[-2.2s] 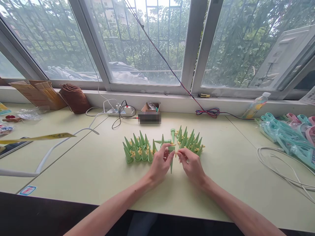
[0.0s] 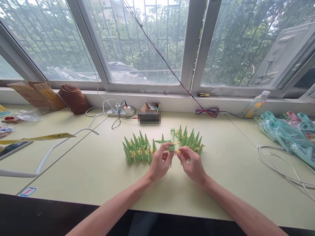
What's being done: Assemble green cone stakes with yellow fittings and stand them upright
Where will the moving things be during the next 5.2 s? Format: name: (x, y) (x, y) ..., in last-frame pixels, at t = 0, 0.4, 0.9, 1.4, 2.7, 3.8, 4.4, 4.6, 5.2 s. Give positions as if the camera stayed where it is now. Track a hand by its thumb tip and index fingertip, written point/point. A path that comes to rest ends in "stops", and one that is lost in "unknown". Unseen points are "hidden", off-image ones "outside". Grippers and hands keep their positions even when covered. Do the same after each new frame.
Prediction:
right hand: (178, 154)/(178, 152) (181, 152)/(181, 159) (180, 152)/(181, 160) (180, 153)/(179, 158) stops

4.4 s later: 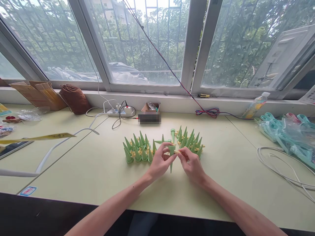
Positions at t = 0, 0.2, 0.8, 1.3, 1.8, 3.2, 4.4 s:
green cone stake: (172, 155) (172, 155) (172, 155) (172, 155) (172, 156) (178, 154) (182, 156)
left hand: (177, 154)/(174, 147) (178, 155)/(174, 147) (178, 154)/(175, 147) (178, 154)/(174, 147) (178, 155)/(175, 147) (176, 152)/(175, 161) (178, 163)/(182, 159)
right hand: (179, 154)/(179, 156) (180, 154)/(181, 160) (179, 154)/(180, 158) (179, 154)/(179, 157) (180, 153)/(181, 160) (183, 153)/(181, 153) (183, 147)/(180, 143)

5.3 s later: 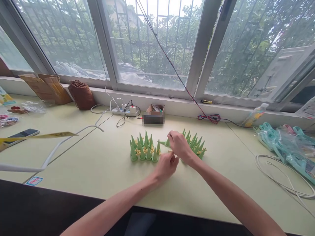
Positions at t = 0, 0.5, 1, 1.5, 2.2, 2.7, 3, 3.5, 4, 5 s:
green cone stake: (168, 142) (175, 149) (166, 141) (168, 141) (169, 141) (172, 142) (174, 144) (174, 143) (172, 143) (175, 146)
yellow valve fitting: (172, 152) (172, 152) (172, 152) hidden hidden hidden hidden (173, 166) (174, 163) (177, 157)
left hand: (177, 158)/(177, 162) (179, 154)/(177, 147) (170, 148)/(170, 146) (173, 151)/(171, 147) (172, 150)/(172, 148) (172, 148)/(175, 151) (174, 148)/(176, 154) (176, 149)/(176, 152) (177, 149)/(176, 151) (177, 148)/(180, 151)
right hand: (169, 136)/(169, 141) (178, 137)/(181, 145) (180, 135)/(176, 139) (172, 157)/(169, 161) (175, 158)/(170, 158) (181, 165)/(176, 166) (181, 165)/(176, 167) (175, 166)/(173, 166) (172, 173)/(168, 172) (182, 158)/(176, 156)

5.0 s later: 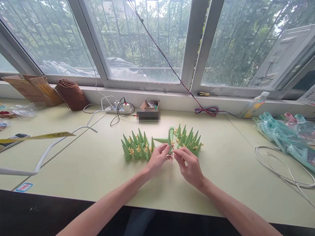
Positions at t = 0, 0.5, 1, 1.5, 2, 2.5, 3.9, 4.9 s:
right hand: (177, 156)/(171, 154) (182, 153)/(177, 151) (179, 154)/(175, 152) (180, 152)/(176, 152) (178, 154)/(176, 154) (178, 153)/(177, 158) (174, 155)/(175, 153) (177, 153)/(178, 161)

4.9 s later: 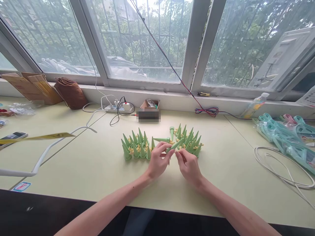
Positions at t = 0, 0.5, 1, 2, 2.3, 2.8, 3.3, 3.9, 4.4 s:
green cone stake: (175, 146) (174, 149) (172, 153) (176, 152) (174, 152) (173, 152) (175, 149) (177, 152) (175, 154)
left hand: (174, 151)/(176, 148) (176, 153)/(178, 149) (172, 145)/(174, 150) (174, 149)/(174, 148) (170, 145)/(172, 167) (171, 146)/(176, 162) (177, 156)/(179, 157) (178, 155)/(181, 151) (174, 147)/(176, 166)
right hand: (177, 153)/(178, 161) (180, 152)/(178, 158) (180, 153)/(178, 156) (184, 151)/(181, 156) (182, 151)/(179, 157) (182, 152)/(179, 158) (182, 151)/(180, 158) stops

